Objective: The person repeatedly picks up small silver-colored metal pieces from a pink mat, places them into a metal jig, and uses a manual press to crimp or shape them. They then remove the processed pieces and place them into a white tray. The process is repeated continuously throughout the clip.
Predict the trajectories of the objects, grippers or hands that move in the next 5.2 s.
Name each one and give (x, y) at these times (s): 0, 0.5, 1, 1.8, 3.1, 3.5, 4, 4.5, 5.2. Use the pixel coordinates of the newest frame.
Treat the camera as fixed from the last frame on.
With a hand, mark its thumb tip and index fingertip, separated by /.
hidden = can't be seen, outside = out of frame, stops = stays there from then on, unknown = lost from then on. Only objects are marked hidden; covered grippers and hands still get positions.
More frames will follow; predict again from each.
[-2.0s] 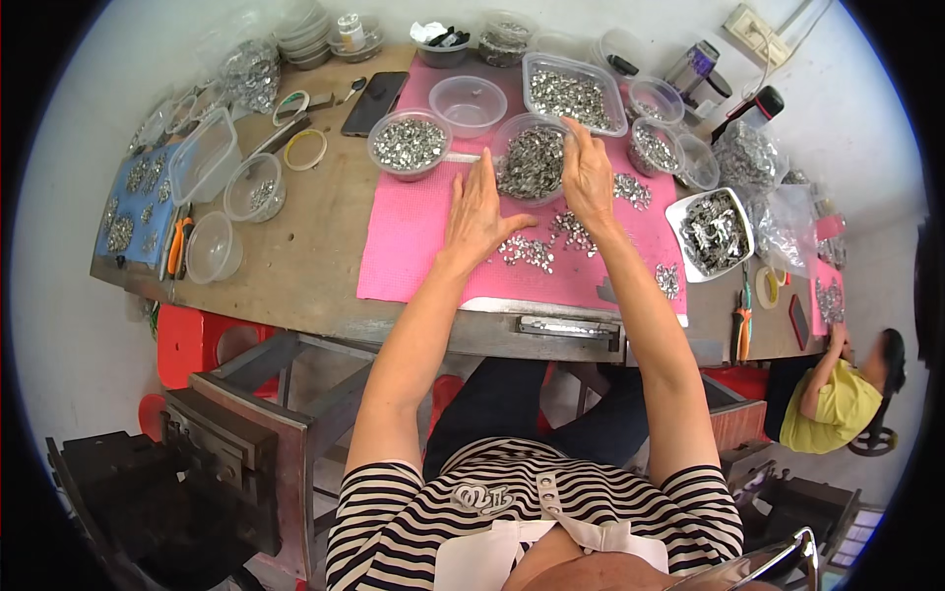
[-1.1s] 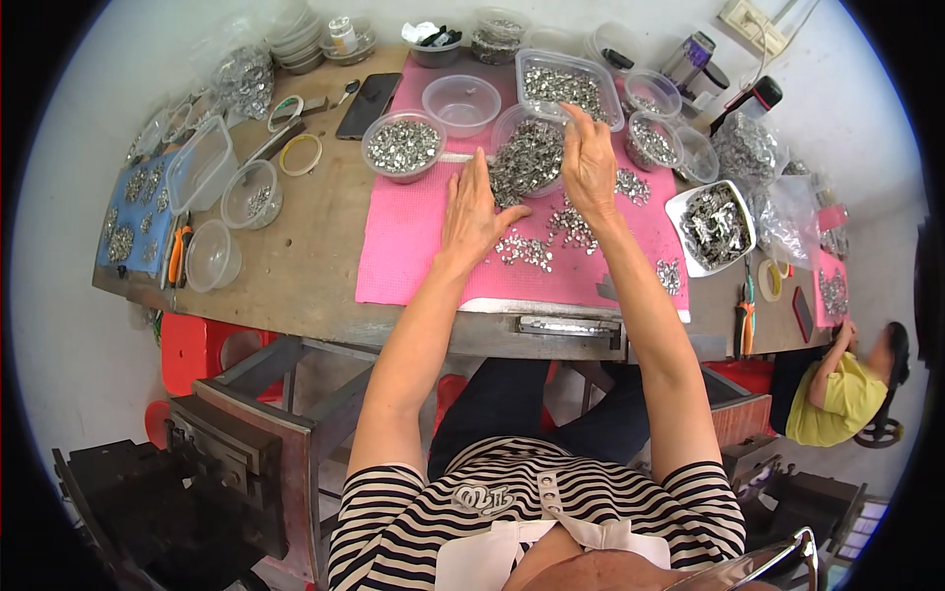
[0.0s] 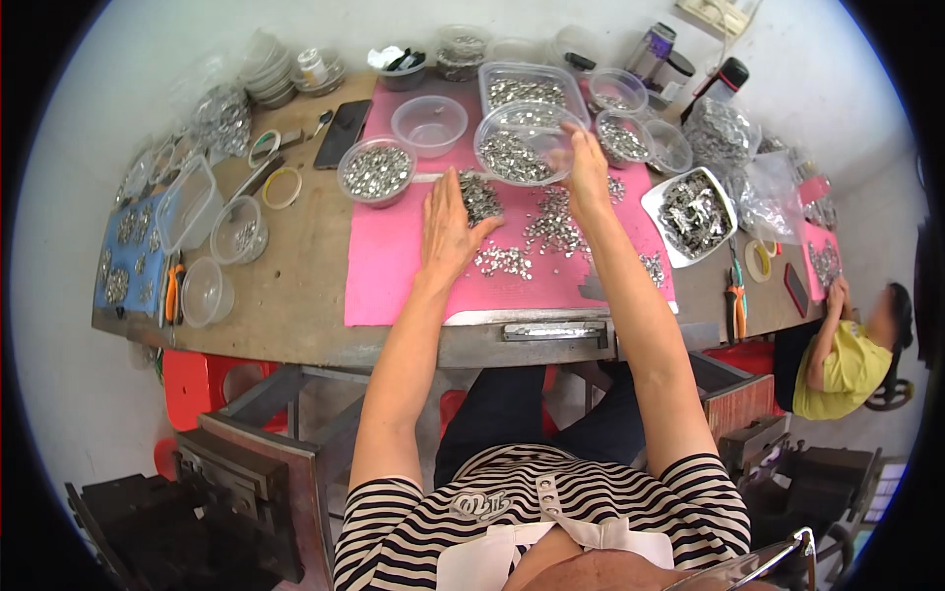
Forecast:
round clear plastic bowl of metal pieces: (529, 143) (696, 185) (796, 269) hidden hidden hidden hidden hidden hidden
left hand: (498, 221)/(448, 166) (474, 221)/(444, 170) (447, 224)/(427, 172) (462, 205)/(440, 177) (456, 189)/(454, 179) (490, 223)/(492, 214) (539, 334)/(541, 312) (543, 337)/(547, 307) unknown
right hand: (576, 133)/(559, 127) (744, 204)/(728, 193) (816, 277)/(814, 282) (815, 219)/(817, 209) (496, 188)/(492, 183) (573, 288)/(567, 280) (568, 283)/(574, 279) (574, 323)/(580, 319) (577, 328)/(579, 322)

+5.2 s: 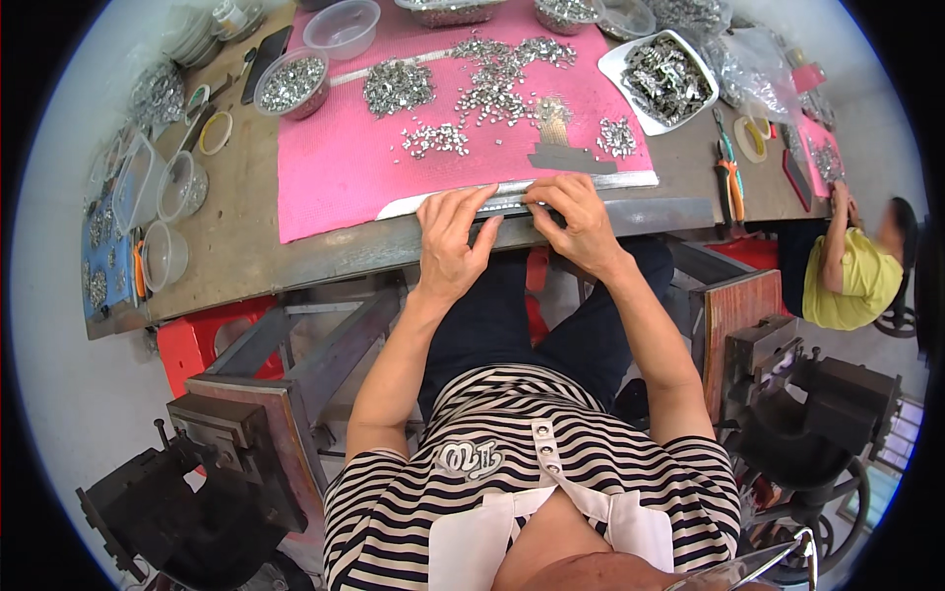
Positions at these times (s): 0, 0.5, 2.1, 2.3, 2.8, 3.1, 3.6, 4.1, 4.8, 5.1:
long steel jig: (502, 205) (503, 203) (758, 352) (773, 367) (773, 371) (772, 368) (772, 367) (766, 351) (739, 318) (578, 229)
black press handwheel: (820, 525) (820, 525) (820, 525) (835, 508) (837, 502) (833, 502) (822, 506) stops
right hand: (534, 208)/(532, 199) (529, 210)/(527, 201) (760, 439)/(776, 448) (742, 552)/(740, 565) (813, 566)/(807, 567) (767, 571)/(767, 575) (821, 565)/(822, 567) unknown

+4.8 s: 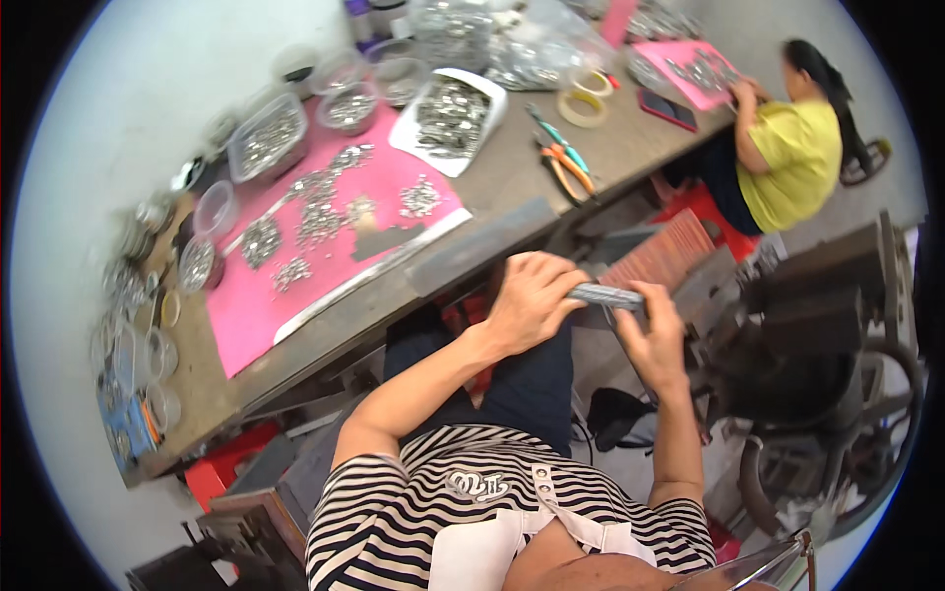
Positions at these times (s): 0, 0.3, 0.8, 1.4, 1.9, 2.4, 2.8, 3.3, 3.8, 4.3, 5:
long steel jig: (598, 295) (403, 300) (380, 293) (348, 309) stops
left hand: (581, 305)/(583, 280) (382, 321)/(373, 301) (359, 306)/(354, 291) (292, 366)/(304, 358) (352, 319)/(317, 295) (363, 302)/(348, 283) (391, 230)/(391, 224) (397, 222)/(394, 216) (360, 291)/(356, 286) (358, 291)/(354, 287) (407, 211)/(409, 203)
right hand: (620, 317)/(634, 279) (454, 304)/(426, 275) (394, 298)/(386, 257) (386, 292)/(383, 263) (381, 278)/(371, 273) (425, 208)/(423, 201) (421, 228)/(423, 223) (419, 226)/(421, 221) (378, 285)/(374, 278) (427, 226)/(423, 221) (433, 221)/(433, 217)

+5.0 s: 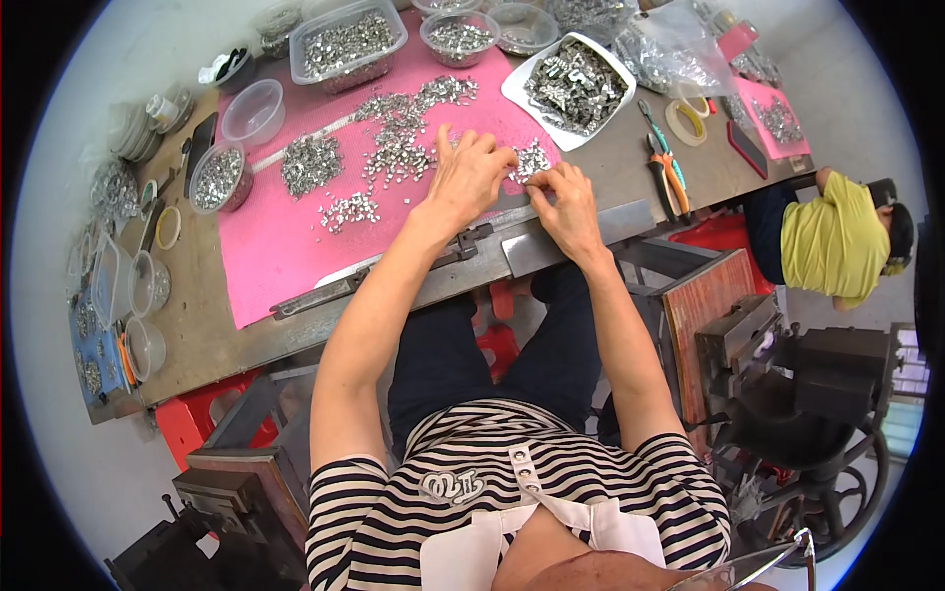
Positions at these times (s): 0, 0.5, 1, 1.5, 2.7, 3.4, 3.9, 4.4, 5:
left hand: (505, 170)/(509, 162) (494, 176)/(493, 170) (498, 177)/(497, 172) (437, 231)/(434, 228) (394, 244)/(399, 231) (426, 252)/(429, 241) (436, 245)/(437, 240) (409, 220)/(411, 215) (415, 226)/(413, 223)
right hand: (531, 190)/(533, 185) (529, 189)/(534, 185) (530, 187)/(535, 183) (484, 231)/(488, 226) (476, 212)/(479, 207) (478, 223)/(479, 217) (520, 189)/(518, 181) stops

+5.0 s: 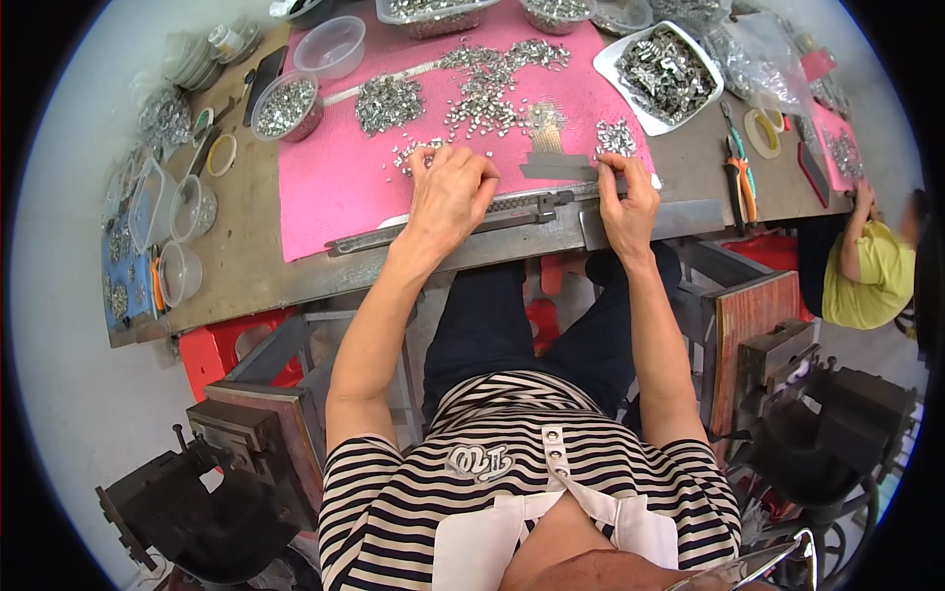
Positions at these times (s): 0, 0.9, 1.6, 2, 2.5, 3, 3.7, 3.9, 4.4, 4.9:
long steel jig: (475, 217) (475, 217) (459, 218) stops
left hand: (490, 182)/(489, 178) (505, 205)/(502, 196) (439, 214)/(421, 198) (392, 179)/(388, 173) (457, 218)/(450, 213) (440, 209)/(435, 187) (401, 189)/(400, 185) (411, 189)/(407, 186) (415, 186)/(412, 184) (466, 214)/(462, 206)
right hand: (603, 166)/(604, 159) (599, 172)/(599, 162) (537, 198)/(537, 180) (469, 166)/(463, 161) (467, 162)/(468, 156) (477, 185)/(481, 179) (472, 192)/(473, 184) (461, 167)/(464, 160) (468, 165)/(467, 160) (484, 192)/(491, 185)

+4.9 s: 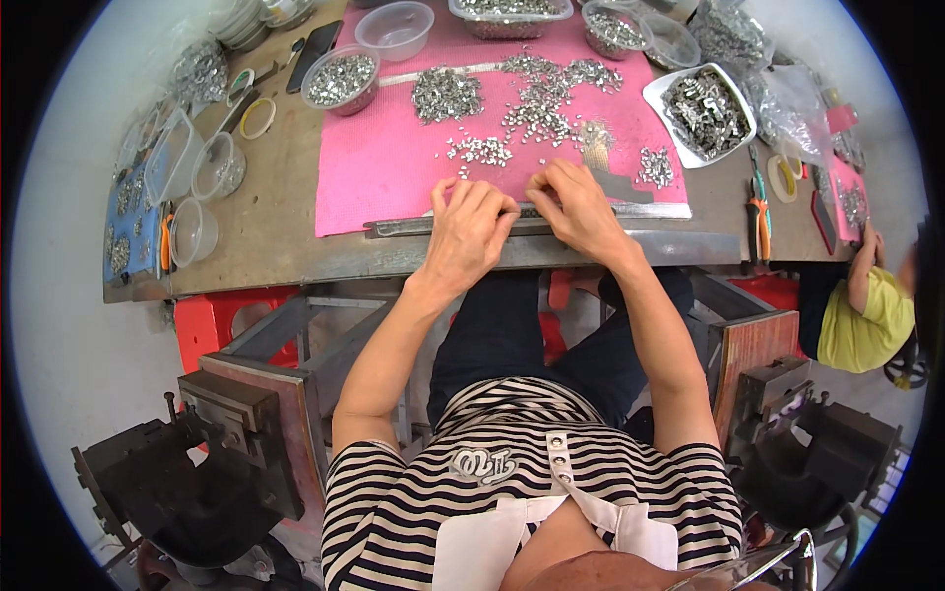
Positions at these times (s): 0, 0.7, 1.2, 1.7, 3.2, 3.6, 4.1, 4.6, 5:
left hand: (510, 216)/(507, 208) (453, 173)/(449, 168) (467, 178)/(458, 173) (455, 178)/(448, 177) (530, 216)/(530, 211) (451, 174)/(448, 170) stops
right hand: (529, 198)/(538, 191) (523, 186)/(526, 180) (505, 166)/(509, 162) (508, 167)/(512, 162) (517, 156)/(523, 153) (524, 155)/(524, 152) (518, 158)/(521, 152) (554, 219)/(559, 214) (542, 221)/(543, 211)

